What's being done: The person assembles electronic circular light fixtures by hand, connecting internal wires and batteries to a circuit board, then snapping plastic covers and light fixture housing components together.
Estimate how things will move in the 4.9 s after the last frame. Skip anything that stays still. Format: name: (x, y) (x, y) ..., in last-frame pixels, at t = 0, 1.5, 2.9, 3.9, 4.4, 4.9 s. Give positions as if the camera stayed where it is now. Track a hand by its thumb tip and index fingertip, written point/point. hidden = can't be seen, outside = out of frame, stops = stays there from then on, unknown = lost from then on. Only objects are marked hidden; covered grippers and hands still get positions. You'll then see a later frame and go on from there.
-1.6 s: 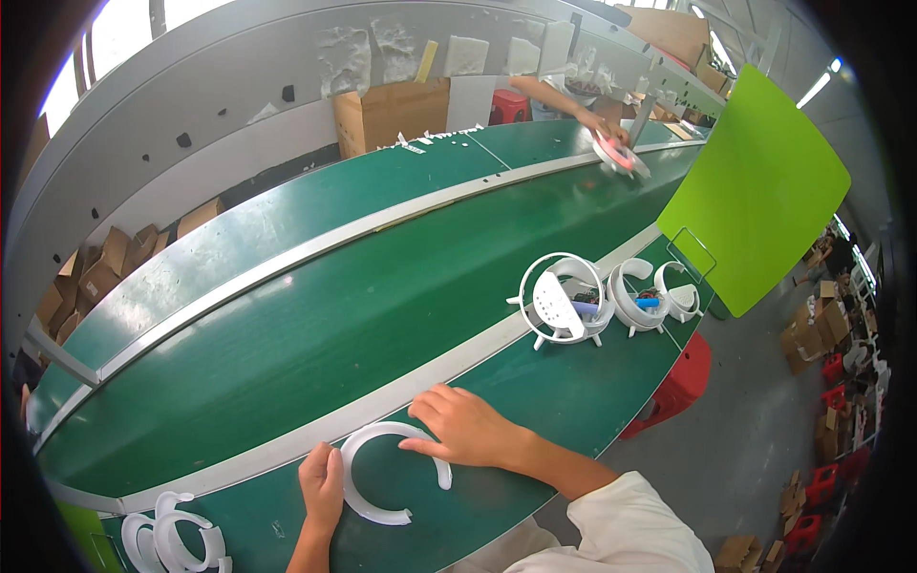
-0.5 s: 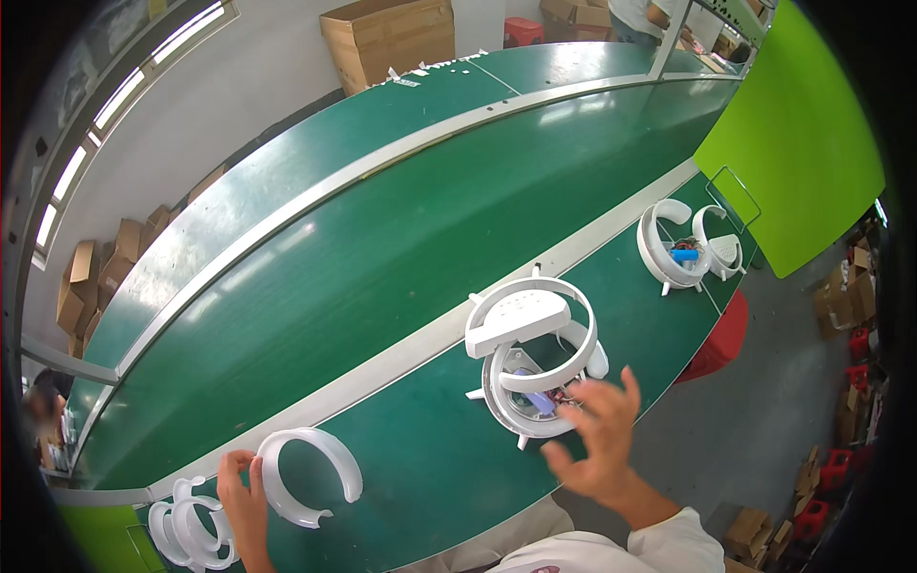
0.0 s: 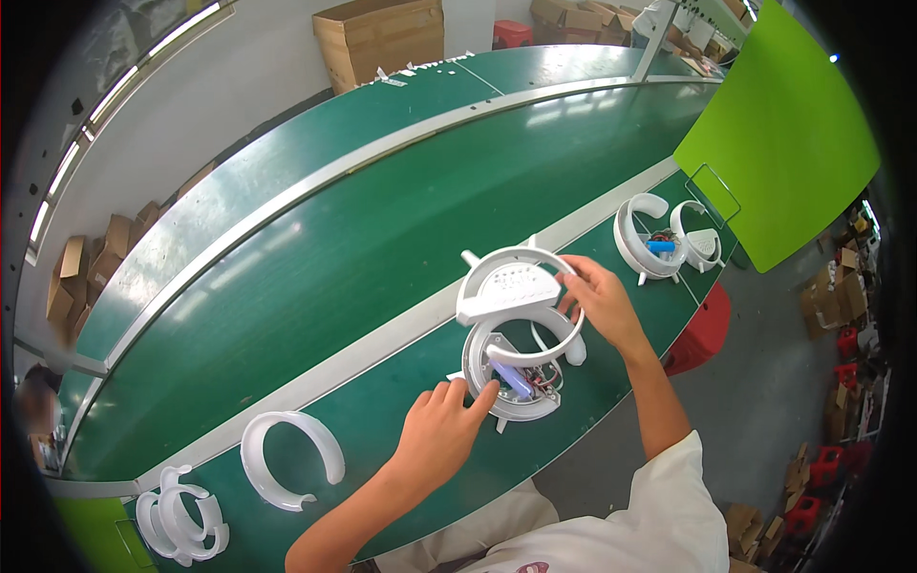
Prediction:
white lamp housing with purple battery: (516, 375) (421, 467) (424, 460) stops
white ring frame with lit clock display: (516, 297) (513, 359) (509, 365) stops
left hand: (474, 419)/(485, 391) (458, 517)/(437, 490) (400, 483)/(401, 459) (425, 449)/(426, 438) (420, 444)/(422, 435) (437, 460)/(438, 440)
right hand: (564, 276)/(553, 262) (564, 331)/(558, 302) (477, 440)/(479, 429) (478, 437)/(480, 429) (487, 427)/(487, 417) (474, 446)/(472, 435)

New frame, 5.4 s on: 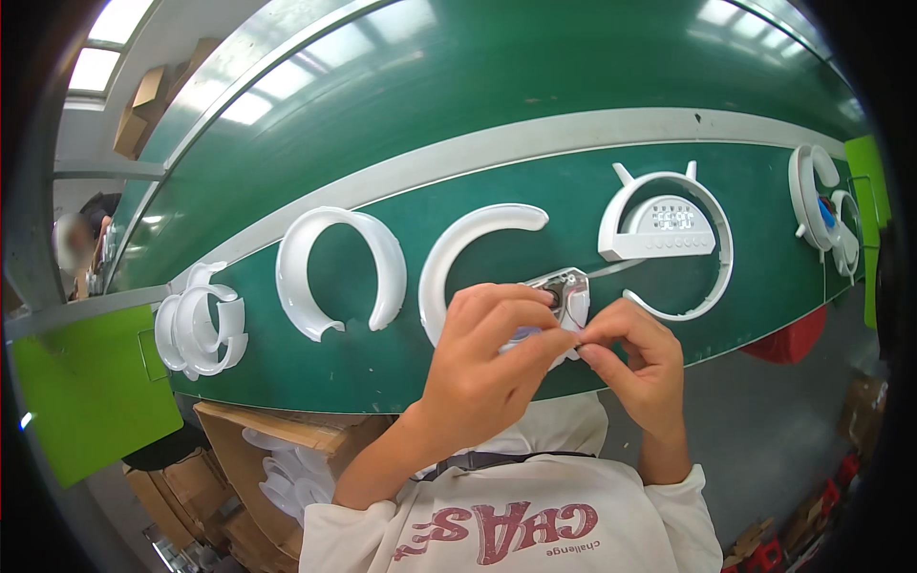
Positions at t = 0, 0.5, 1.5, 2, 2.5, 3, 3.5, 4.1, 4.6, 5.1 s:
white lamp housing with purple battery: (516, 291) (510, 290) (497, 311) (504, 309) (539, 302) (492, 315) (457, 326) (410, 331) (387, 327) (389, 348)
white lamp housing with blue battery: (817, 201) (817, 201) (817, 201) (817, 201) (817, 201) (812, 196) (751, 234) (699, 243) (687, 244) (655, 256)
white ring frame with unlit display: (844, 238) (844, 238) (844, 238) (844, 238) (844, 238) (844, 238) (837, 230) (820, 235) (816, 238) (794, 235)
left hand: (544, 347)/(564, 340) (535, 353)/(549, 334) (496, 285)/(509, 272) (511, 275)/(521, 261) (516, 297)/(537, 273) (493, 303)/(508, 290) (455, 311)/(470, 296) (428, 316)/(435, 307) (397, 314)/(416, 305) (402, 317)/(411, 314)
right hand: (578, 354)/(580, 337) (568, 354)/(568, 341) (593, 320)/(602, 307) (604, 311)/(611, 293) (604, 318)/(611, 294) (792, 225)/(820, 215) (711, 286)/(739, 268) (646, 304)/(680, 281) (653, 315)/(663, 297) (637, 336)/(639, 319)

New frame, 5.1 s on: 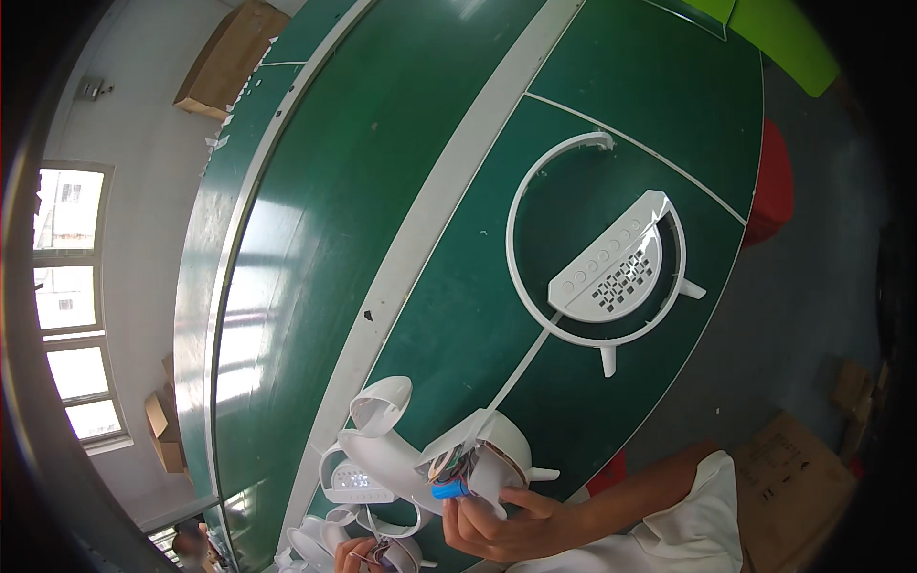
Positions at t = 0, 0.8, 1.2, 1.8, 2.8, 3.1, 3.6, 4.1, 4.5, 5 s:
white lamp housing with purple battery: (390, 553) (385, 555) (388, 554) (392, 542) (381, 548) (382, 546) (380, 532) (396, 538) (395, 542) (383, 540)
white lamp housing with blue battery: (444, 461) (430, 467) (446, 453) (454, 425) stops
left hand: (366, 548)/(372, 543) (364, 547)/(368, 541) (373, 549)/(372, 540) (391, 536)/(383, 531) (396, 552)/(375, 547) (384, 537)/(383, 526) (391, 540)/(386, 526) (391, 536)/(386, 527) (389, 543)/(378, 535) (400, 554)/(389, 553)
right hand: (487, 510)/(460, 515) (467, 523)/(444, 519) (477, 511)/(462, 507) (488, 503)/(456, 501) (420, 554)/(401, 555) (404, 548)/(398, 549) (401, 534)/(399, 536) (406, 531)/(396, 530) (411, 533)/(400, 533) (419, 561)/(405, 559)

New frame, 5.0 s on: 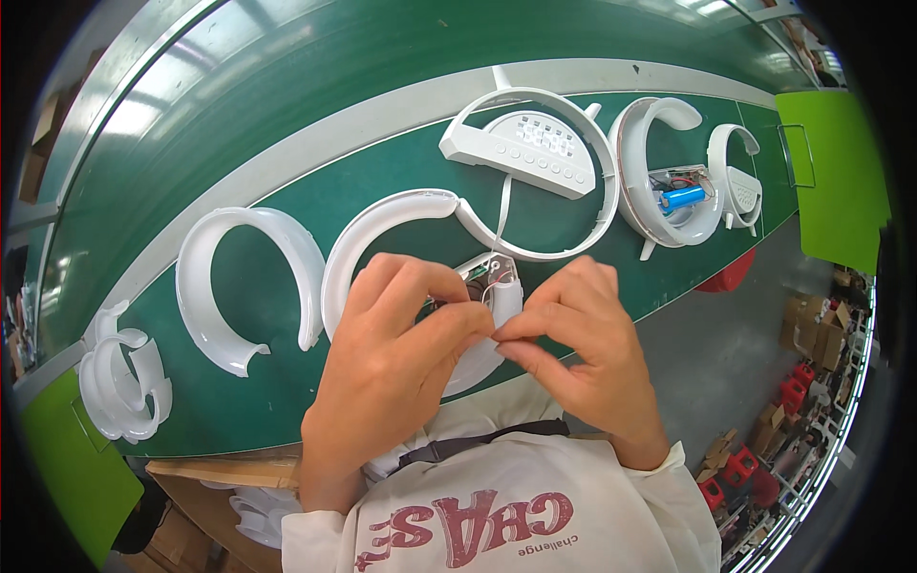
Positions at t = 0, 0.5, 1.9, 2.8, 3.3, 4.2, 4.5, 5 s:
white lamp housing with purple battery: (451, 294) (458, 303) (468, 299) (470, 305) (469, 308) (472, 305) (474, 312) (472, 317)
left hand: (469, 331)/(476, 317) (443, 302)/(453, 269) (452, 306)/(470, 275) (446, 316)/(465, 278) (447, 305)/(462, 277) (460, 305)/(469, 277) (460, 312)/(472, 279) (459, 321)/(476, 311)
right hand: (506, 348)/(508, 333) (502, 302)/(504, 297) (502, 306)/(504, 296) (497, 319)/(500, 315) (504, 302)/(505, 300) (505, 298)/(509, 294) (499, 311)/(505, 307) (505, 333)/(522, 328)

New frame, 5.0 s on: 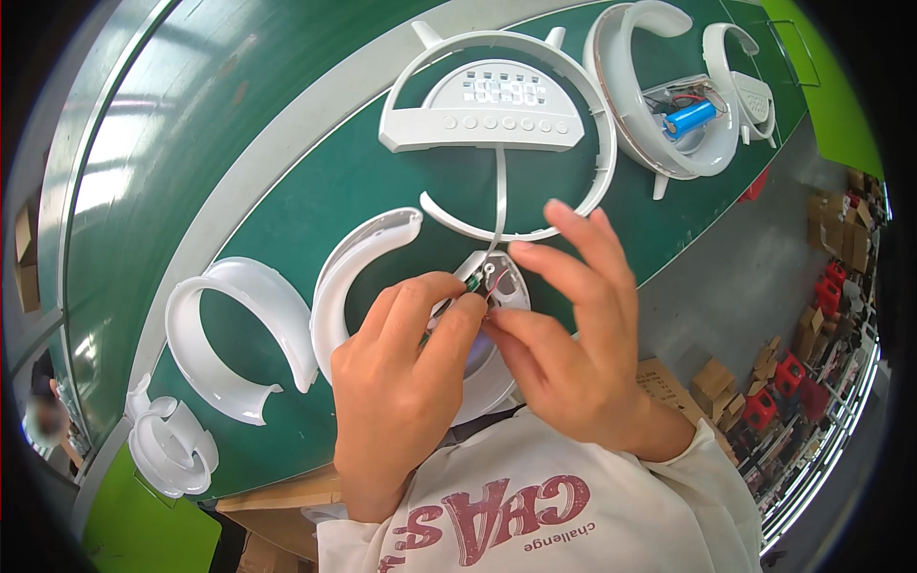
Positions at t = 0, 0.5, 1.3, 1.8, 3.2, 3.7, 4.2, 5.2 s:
left hand: (454, 319)/(468, 308) (450, 323)/(455, 287) (461, 319)/(460, 292) (461, 316)/(458, 294) (465, 321)/(466, 303) stops
right hand: (508, 324)/(525, 316) (501, 326)/(508, 323) (503, 312)/(493, 304) (504, 304)/(501, 313) (519, 311)/(528, 313) (524, 309)/(530, 311) (520, 307)/(532, 321) (513, 308)/(521, 309)

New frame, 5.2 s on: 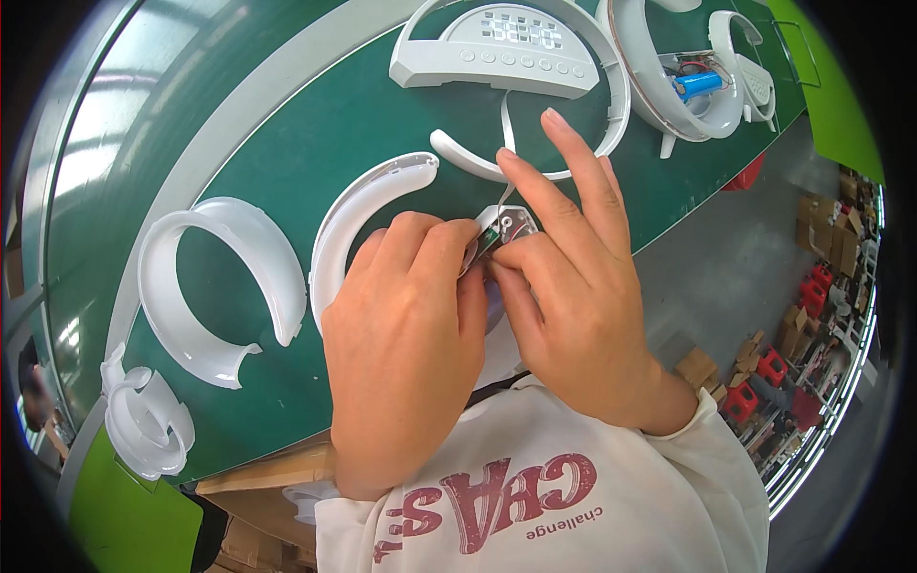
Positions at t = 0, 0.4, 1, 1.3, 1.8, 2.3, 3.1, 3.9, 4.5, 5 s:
white lamp housing with purple battery: (480, 272) (480, 274) (481, 282) (484, 282) (486, 276) (487, 279) (475, 288) (475, 296) (478, 286) (460, 284)
left hand: (469, 270)/(470, 243) (463, 269)/(465, 239) (473, 273)/(473, 232) (474, 271)/(458, 237) (469, 275)/(455, 266) (442, 286)/(439, 272) (460, 294)/(449, 264) (471, 306)/(462, 258) (477, 296)/(479, 261) (438, 274)/(448, 232)
right hand: (518, 257)/(529, 257) (507, 265)/(526, 271) (553, 277)/(561, 234) (532, 284)/(533, 232) (518, 276)/(518, 221) (498, 301)/(520, 224) (496, 312)/(528, 216) (520, 343)/(547, 252) (510, 316)/(512, 290) (497, 287)/(493, 250)

